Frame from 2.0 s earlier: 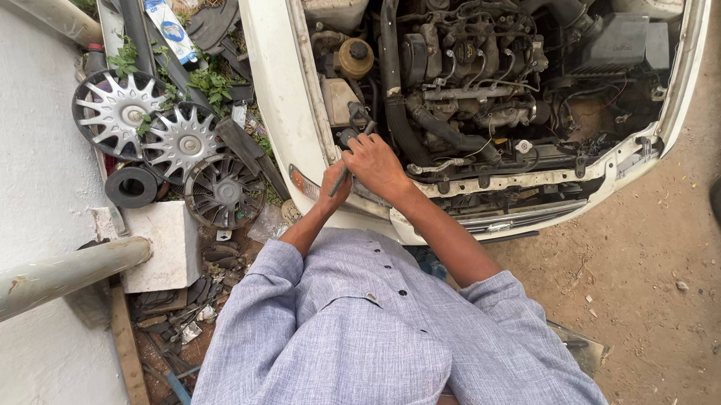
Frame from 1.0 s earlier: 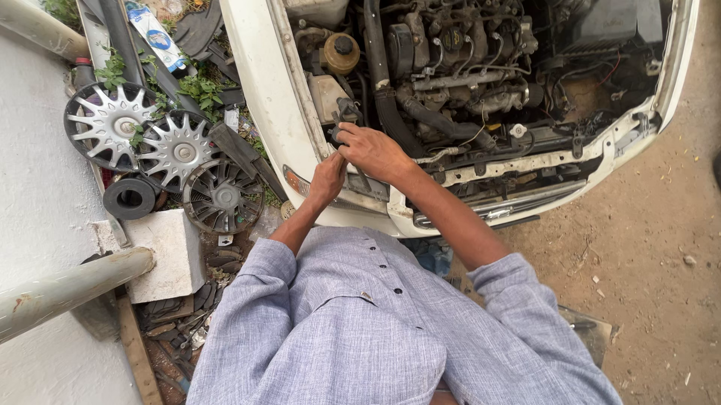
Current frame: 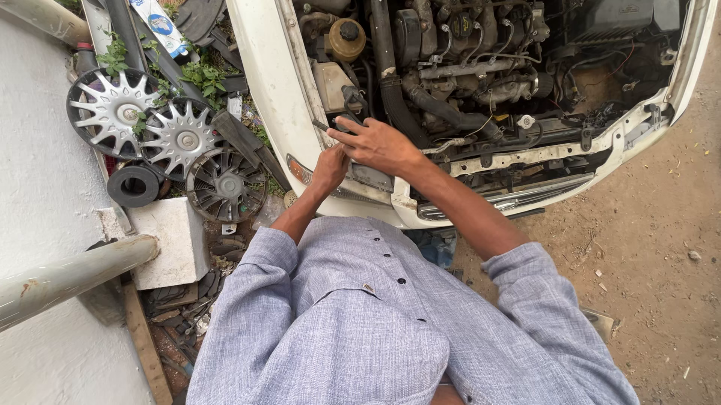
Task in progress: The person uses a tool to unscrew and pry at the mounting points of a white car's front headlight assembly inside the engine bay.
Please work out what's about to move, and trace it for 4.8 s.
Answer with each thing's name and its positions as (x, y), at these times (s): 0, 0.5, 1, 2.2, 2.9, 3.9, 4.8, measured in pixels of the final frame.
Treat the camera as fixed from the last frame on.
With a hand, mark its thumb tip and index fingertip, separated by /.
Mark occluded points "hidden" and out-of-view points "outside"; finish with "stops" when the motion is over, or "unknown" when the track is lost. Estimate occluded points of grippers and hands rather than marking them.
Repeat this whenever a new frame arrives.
right hand: (361, 151)/(354, 146) (363, 150)/(360, 147) (336, 161)/(345, 126) (360, 153)/(351, 148) (362, 141)/(342, 122) (366, 165)/(355, 145) (338, 133)/(348, 118)

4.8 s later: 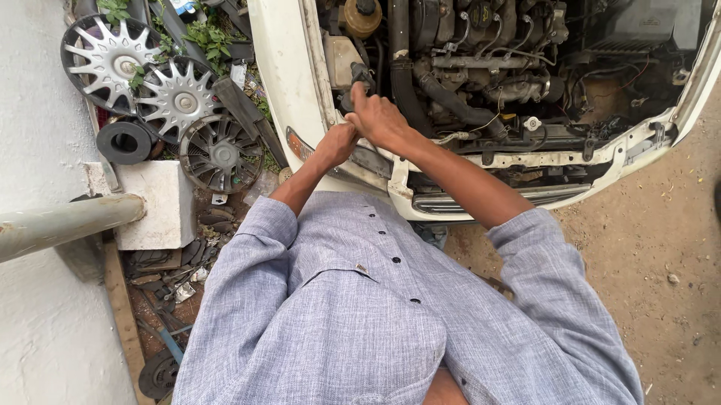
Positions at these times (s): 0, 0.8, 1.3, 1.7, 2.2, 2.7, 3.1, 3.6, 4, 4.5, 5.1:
right hand: (348, 115)/(359, 101) (361, 123)/(347, 97) (391, 152)/(356, 121) (364, 103)/(386, 104) (387, 132)/(346, 142) (379, 151)/(344, 119) (346, 141)/(375, 112) (359, 116)/(360, 105) (367, 137)/(355, 122) (361, 131)/(343, 93) (387, 152)/(360, 129)

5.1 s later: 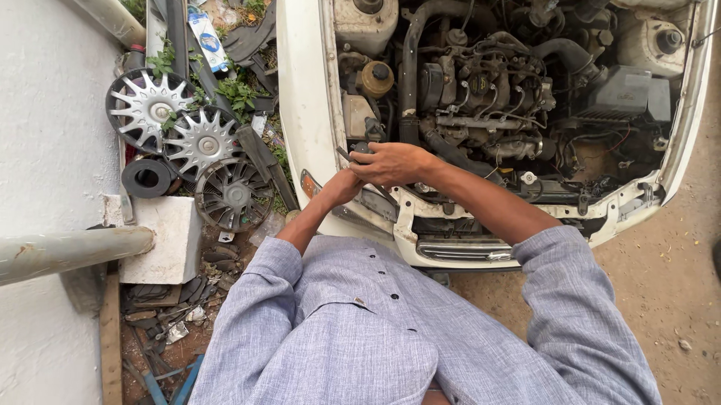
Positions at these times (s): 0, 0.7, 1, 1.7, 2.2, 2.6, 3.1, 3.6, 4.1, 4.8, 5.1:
dark metal T-handle socket wrench: (367, 178) (374, 178) (375, 181) (367, 177) (365, 172) (366, 169) (366, 179) (364, 180) (358, 171) stops
left hand: (367, 180)/(369, 176) (371, 179)/(367, 180) (370, 181)/(369, 178) (370, 186)/(366, 179) (362, 178)/(367, 176) (366, 173)/(369, 175) (363, 185)/(365, 187) (363, 190)/(368, 190) (361, 177)/(366, 171) (317, 151)/(332, 156) (319, 151)/(333, 156)
right hand: (391, 193)/(367, 171) (357, 159)/(375, 154) (389, 185)/(372, 178) (354, 192)/(372, 167) (370, 169)/(350, 148) (381, 188)/(353, 168) (385, 198)/(350, 182) (384, 206)/(364, 181) (340, 182)/(377, 169) (357, 170)/(385, 178) (361, 182)/(388, 178)

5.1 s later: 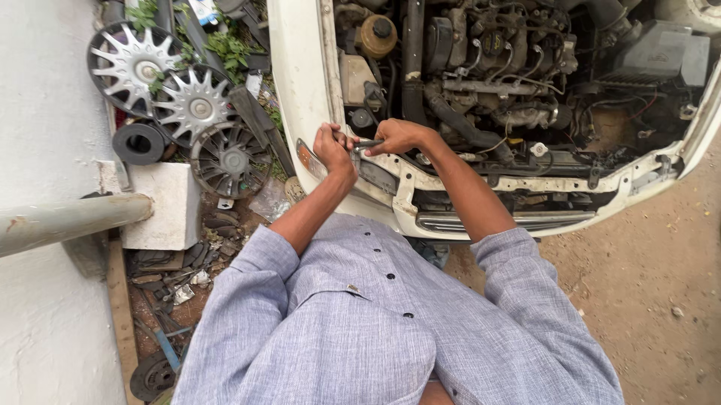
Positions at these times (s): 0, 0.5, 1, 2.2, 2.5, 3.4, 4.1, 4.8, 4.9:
dark metal T-handle socket wrench: (359, 144) (375, 134) (367, 142) (313, 150) (339, 131) (341, 132) (334, 126) (339, 136) (343, 144)
left hand: (322, 123)/(337, 129) (397, 79)/(399, 97) (390, 82)/(389, 99) (315, 167)/(303, 131) (327, 142)/(349, 122) (328, 116)/(320, 130) (326, 68)/(330, 80) (351, 68)/(349, 71) (358, 74)/(356, 74)
right hand: (367, 157)/(395, 153) (365, 139)/(367, 158) (373, 144)/(378, 135) (308, 167)/(312, 125) (319, 142)/(351, 127) (342, 145)/(358, 133) (335, 144)/(359, 158) (347, 139)/(337, 165) (351, 146)/(349, 153)

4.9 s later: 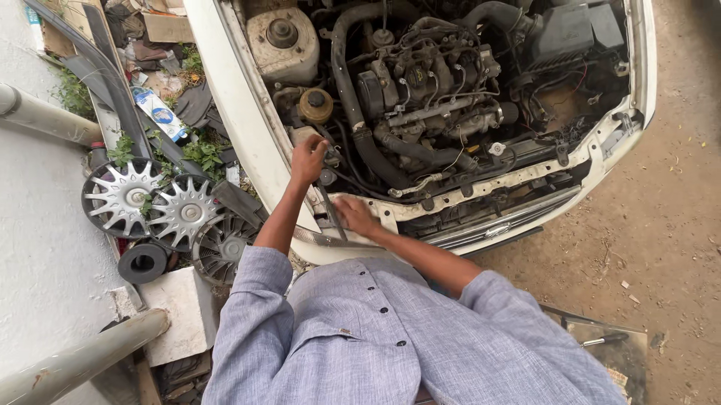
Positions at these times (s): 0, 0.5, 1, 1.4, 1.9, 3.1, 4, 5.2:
dark metal T-handle socket wrench: (328, 202) (326, 196) (331, 201) (330, 199) (327, 190) (335, 195) (335, 186) (333, 233)
left hand: (325, 141)/(325, 141) (314, 130)/(313, 132) (356, 208)/(310, 195) (344, 225)/(310, 192) (314, 217)/(328, 173) (323, 198)/(323, 199) (309, 186)/(326, 178) (335, 211)/(338, 205)
right hand: (332, 203)/(333, 209) (334, 203)/(318, 193) (340, 214)/(325, 189) (341, 216)/(334, 188) (328, 207)/(347, 189) (332, 206)/(361, 201) (350, 189)/(349, 186) (338, 246)/(338, 225)

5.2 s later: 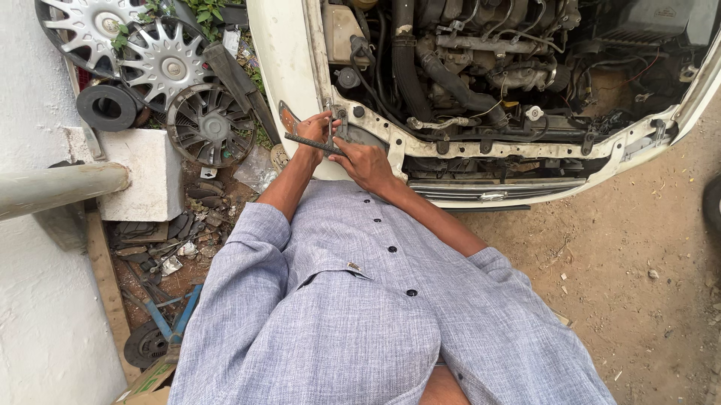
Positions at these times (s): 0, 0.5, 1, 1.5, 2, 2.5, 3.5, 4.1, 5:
dark metal T-handle socket wrench: (321, 143) (313, 109) (315, 119) (318, 114) (320, 109) (322, 108) (310, 96) (311, 113) (324, 118)
left hand: (326, 118)/(330, 113) (315, 108)/(320, 103) (323, 116)/(313, 108) (323, 125)/(318, 118) (322, 121)/(328, 114) (326, 110)/(316, 81) (316, 96)/(300, 73) (321, 112)/(324, 134) (311, 104)/(336, 102)
right hand: (329, 159)/(333, 136) (325, 119)/(325, 112) (313, 138)/(323, 138) (322, 99)/(317, 92) (308, 70)/(315, 54) (318, 156)/(331, 109) (333, 132)/(331, 110) (326, 133)/(320, 108) (336, 121)/(324, 118)

